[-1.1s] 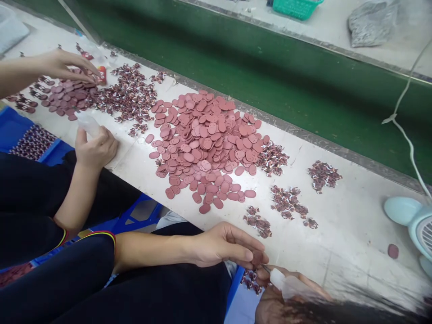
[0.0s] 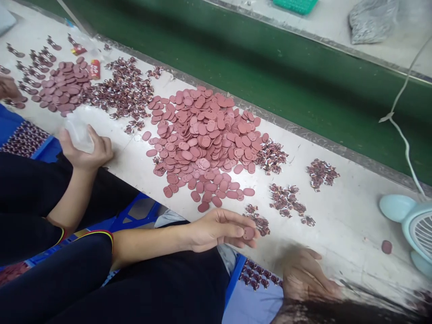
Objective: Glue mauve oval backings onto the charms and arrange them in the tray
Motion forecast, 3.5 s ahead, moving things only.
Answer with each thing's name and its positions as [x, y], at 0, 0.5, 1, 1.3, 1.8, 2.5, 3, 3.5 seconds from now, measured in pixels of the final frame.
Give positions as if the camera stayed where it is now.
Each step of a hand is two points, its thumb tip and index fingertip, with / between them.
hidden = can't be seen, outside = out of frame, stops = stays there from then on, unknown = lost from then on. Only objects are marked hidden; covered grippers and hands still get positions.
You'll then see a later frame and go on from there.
mauve oval backing: [248, 233] [243, 227] [250, 247] [253, 255] [255, 251] [258, 249] [270, 278] [277, 295]
small dark red metal charm: hidden [263, 229] [266, 262] [259, 256] [261, 251] [264, 247] [272, 276] [277, 294]
left hand: [247, 234]/[254, 227] [243, 228]/[248, 222] [250, 253]/[257, 240] [251, 263]/[255, 243] [253, 261]/[245, 254] [263, 256]/[252, 254] unknown

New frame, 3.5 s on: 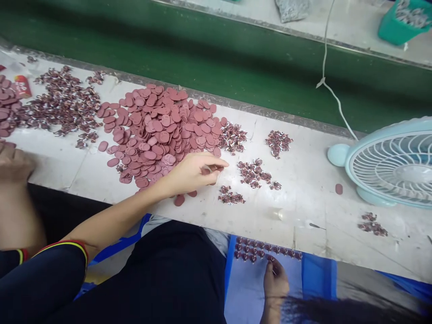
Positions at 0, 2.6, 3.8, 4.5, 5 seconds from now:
mauve oval backing: [215, 167] [221, 222] [207, 206] [212, 210] [220, 223]
small dark red metal charm: hidden hidden [242, 200] [247, 217] [226, 221]
left hand: [218, 174]/[227, 169] [219, 225]/[231, 215] [204, 210]/[214, 203] [212, 217]/[220, 207] [218, 234]/[219, 222]

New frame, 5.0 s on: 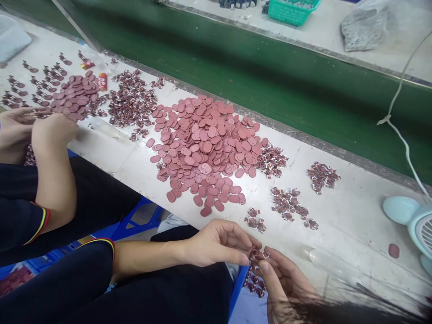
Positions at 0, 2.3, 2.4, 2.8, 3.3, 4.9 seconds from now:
mauve oval backing: [254, 255] [289, 322] [276, 313] [269, 303] stops
small dark red metal charm: [259, 255] [291, 323] [277, 314] [269, 303] [270, 299] [270, 299]
mauve oval backing: hidden [244, 200] [245, 200] [250, 213] [246, 245] [252, 261]
left hand: [250, 267]/[248, 250] [241, 198]/[245, 202] [245, 200]/[255, 202] [260, 224]/[257, 213] [246, 248]/[237, 240] [250, 264]/[259, 254]
right hand: [256, 255]/[263, 248] [288, 318]/[292, 323] [274, 309]/[281, 314] [268, 297]/[275, 305] [323, 318]/[300, 304] unknown

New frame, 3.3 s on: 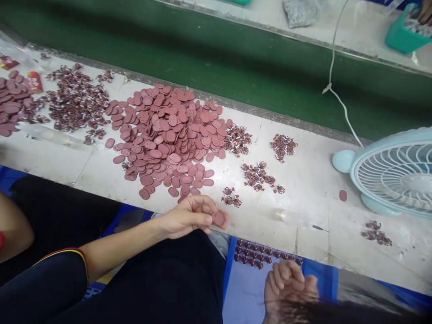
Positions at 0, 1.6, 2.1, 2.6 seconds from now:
mauve oval backing: [219, 219] [226, 230] [223, 224] [214, 212]
left hand: [216, 220]/[212, 217] [220, 232]/[234, 224] [218, 227]/[229, 220] [211, 212]/[220, 209]

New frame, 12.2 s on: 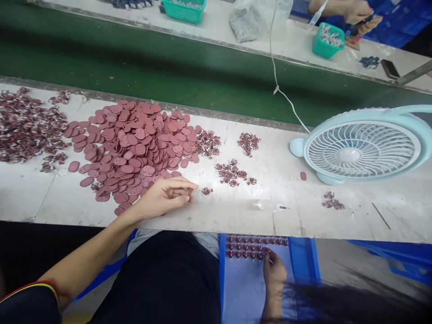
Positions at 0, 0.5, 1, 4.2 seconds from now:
mauve oval backing: [188, 193] [183, 193] [200, 213] [184, 205]
left hand: [192, 200]/[197, 193] [186, 196]/[188, 190] [195, 211]/[204, 207] [177, 206]/[191, 201]
right hand: [269, 245]/[269, 251] [266, 242]/[267, 250] [276, 215]/[264, 205] [205, 200]/[208, 192]

